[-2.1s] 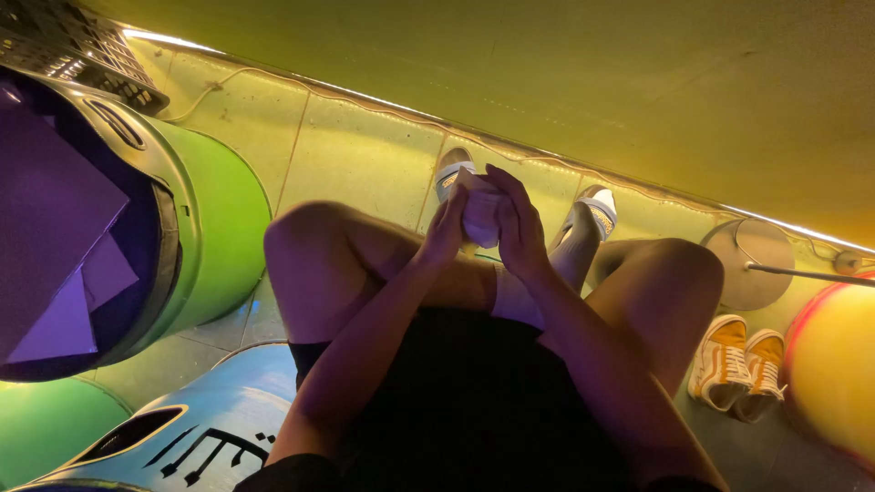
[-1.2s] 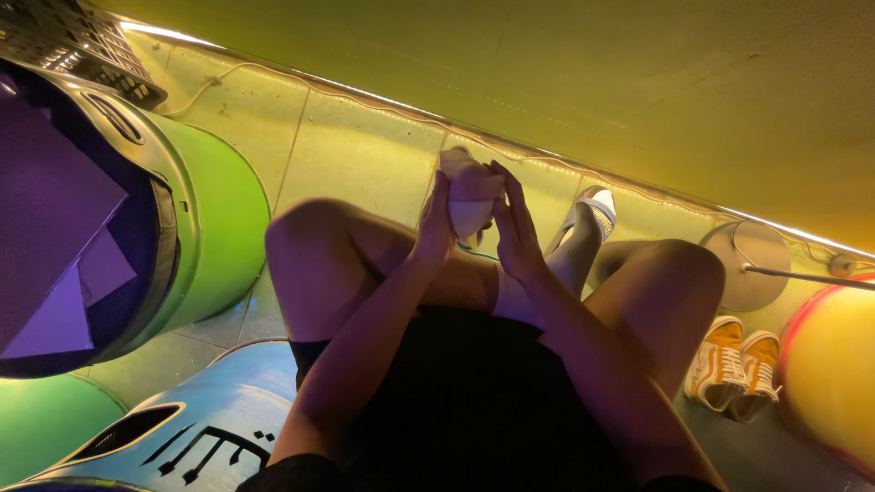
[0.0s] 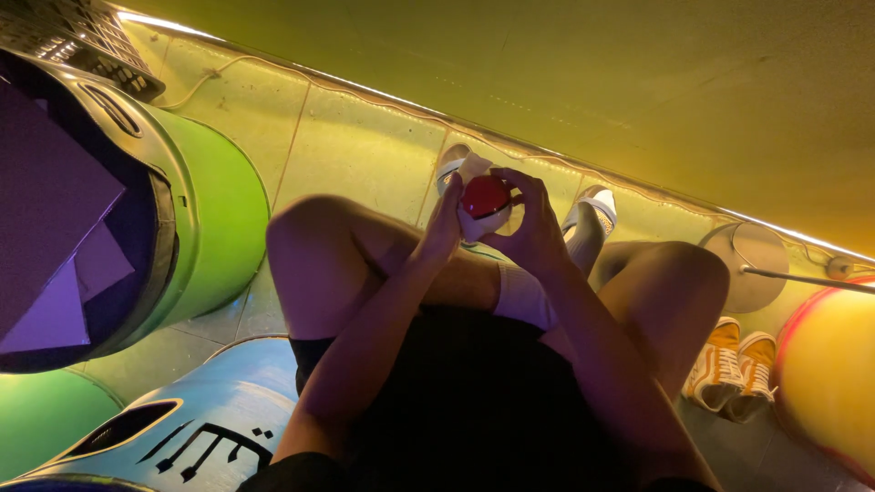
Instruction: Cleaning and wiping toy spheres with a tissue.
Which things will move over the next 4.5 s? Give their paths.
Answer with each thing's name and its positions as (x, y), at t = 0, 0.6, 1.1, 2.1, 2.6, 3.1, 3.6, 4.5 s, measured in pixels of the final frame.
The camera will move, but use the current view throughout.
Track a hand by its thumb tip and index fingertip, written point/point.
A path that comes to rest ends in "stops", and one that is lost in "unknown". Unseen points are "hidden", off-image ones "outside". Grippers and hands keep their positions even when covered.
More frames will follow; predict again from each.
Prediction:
white tissue: (472, 175) (472, 186) (483, 184) (498, 166) (476, 177) (446, 165) (468, 162) (476, 164)
left hand: (452, 176)/(489, 175) (463, 192)/(478, 179) (451, 186)/(487, 184) (453, 196)/(478, 201) (478, 197)/(486, 180) (434, 175)/(472, 166) (479, 197)/(482, 170) (502, 210)/(493, 169)
right hand: (473, 238)/(503, 171) (478, 230)/(500, 184) (516, 183)/(523, 151) (491, 209)/(557, 161) (484, 221)/(504, 168) (467, 229)/(484, 184) (473, 224)/(524, 159) (483, 214)/(522, 156)

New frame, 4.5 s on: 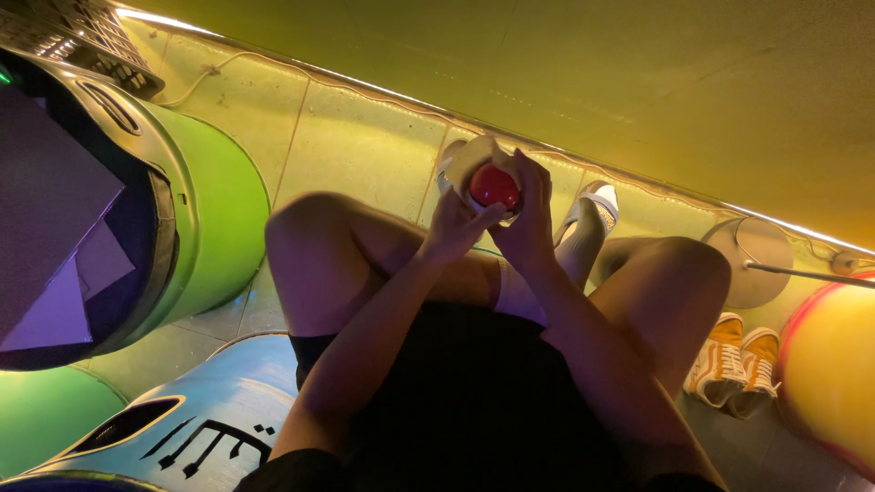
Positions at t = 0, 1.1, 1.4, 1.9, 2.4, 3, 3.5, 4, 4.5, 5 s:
red and white Poké Ball toy: (494, 190) (505, 176) (506, 181) (507, 193) (458, 171) (490, 204) (485, 207) (487, 210) (498, 198) (495, 199)
white tissue: (474, 160) (487, 150) (493, 155) (523, 165) (510, 195) (506, 145) (489, 198) (485, 199) (506, 203) (498, 201)
left hand: (501, 205)/(491, 165) (488, 191)/(486, 170) (482, 184)/(491, 161) (521, 224)/(494, 163) (442, 171)/(466, 163) (463, 177)/(492, 186) (457, 179)/(497, 188) (462, 194)/(482, 188) (498, 216)/(491, 172) (493, 214)/(494, 170)
right hand: (482, 209)/(520, 151) (493, 197)/(525, 149) (505, 189)/(520, 157) (553, 171)/(513, 170) (577, 164)/(540, 161) (504, 226)/(478, 214) (500, 195)/(498, 164) (470, 230)/(471, 193) (539, 179)/(514, 164) (519, 188)/(518, 154)

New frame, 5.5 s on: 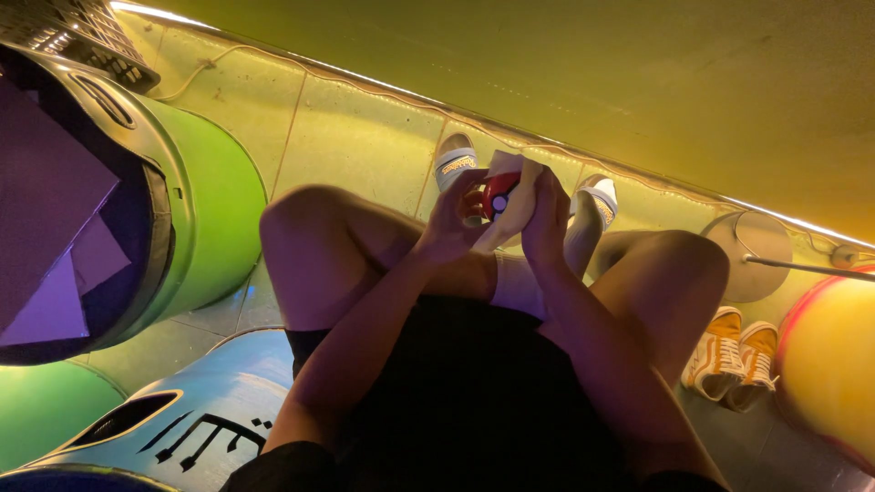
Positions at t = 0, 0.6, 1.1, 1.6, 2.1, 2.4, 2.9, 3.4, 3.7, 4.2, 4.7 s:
red and white Poké Ball toy: (506, 197) (501, 192) (511, 195) (515, 194) (508, 207) (513, 199) (515, 183) (509, 190) (499, 177) (496, 198) (491, 181)
white tissue: (514, 205) (506, 204) (526, 197) (520, 202) (508, 207) (531, 205) (527, 185) (530, 173) (510, 188) (502, 211) (503, 196)
left hand: (501, 225)/(492, 175) (498, 212)/(489, 176) (516, 228)/(499, 166) (510, 221)/(502, 172) (492, 210)/(501, 211) (514, 232)/(503, 172) (501, 209)/(490, 157) (513, 219)/(492, 166) (485, 195)/(484, 159) (488, 203)/(494, 185) (483, 204)/(485, 161)
right hand: (549, 176)/(524, 177) (514, 187)/(508, 164) (550, 166)/(517, 160) (535, 183)/(522, 168) (500, 213)/(501, 186) (551, 171)/(520, 169) (542, 173)/(526, 161) (551, 159)/(509, 162) (512, 181)/(517, 153) (501, 200)/(493, 175) (538, 181)/(525, 150)

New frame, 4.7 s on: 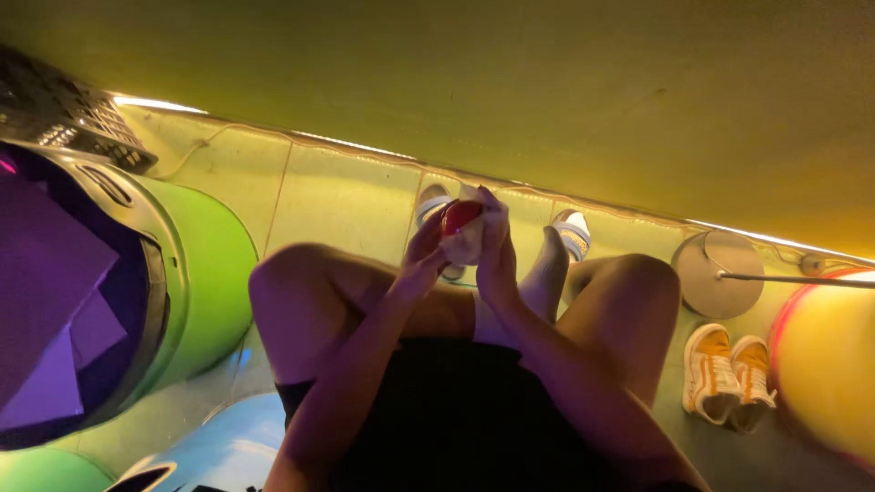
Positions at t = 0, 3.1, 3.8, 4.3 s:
red and white Poké Ball toy: (462, 224) outside hidden hidden
white tissue: (469, 238) (498, 232) (464, 265) (478, 256)
right hand: (497, 222)/(484, 195) (533, 200)/(511, 208) (502, 232)/(463, 236) (523, 230)/(481, 221)

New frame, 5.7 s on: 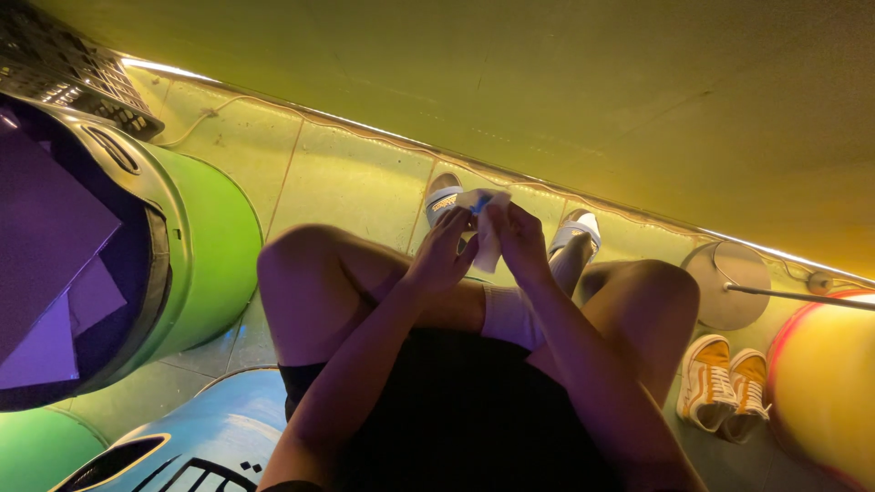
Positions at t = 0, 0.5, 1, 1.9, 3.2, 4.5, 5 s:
small blue toy figurine: (476, 206) (478, 207) (465, 210) (462, 219) (484, 225) (475, 207) (478, 217)
left hand: (476, 242)/(476, 217) (479, 239)/(475, 218) (469, 220)/(477, 206) (441, 210)/(465, 196) (484, 234)/(481, 208) (474, 219)/(473, 198) (478, 224)/(480, 216)

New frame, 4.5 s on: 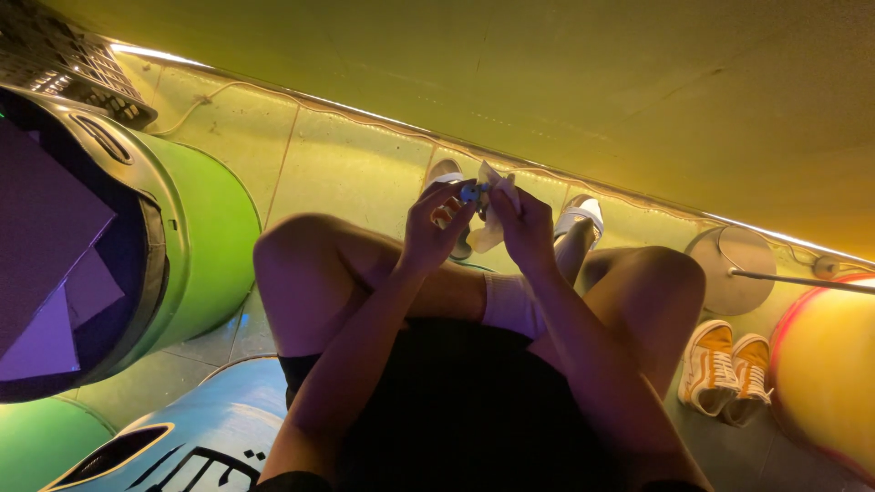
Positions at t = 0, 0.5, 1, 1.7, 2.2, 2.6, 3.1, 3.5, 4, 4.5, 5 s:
white tissue: (494, 205) (493, 204) (489, 206) (506, 191) (469, 220) (480, 196) (482, 199) (481, 182) (495, 187) (479, 202) (482, 223)
small blue toy figurine: (473, 195) (476, 205) (469, 198) (481, 212) (460, 226) (473, 217) (469, 209) (478, 197) (495, 194) (467, 202) (470, 207)
left hand: (472, 207)/(472, 186) (477, 213)/(478, 205) (466, 203)/(471, 189) (473, 211)/(481, 203) (459, 204)/(476, 207) (462, 204)/(473, 199) (467, 204)/(473, 204) (461, 199)/(465, 194) (458, 195)/(458, 182) (450, 205)/(453, 190) (473, 217)/(475, 196)
right hand: (498, 195)/(489, 194) (500, 196)/(486, 190) (496, 196)/(487, 198) (550, 178)/(518, 167) (471, 220)/(468, 191) (482, 205)/(488, 187) (482, 204)/(481, 190) (494, 206)/(478, 210) (505, 192)/(494, 183) (482, 201)/(471, 201) (489, 202)/(476, 216)

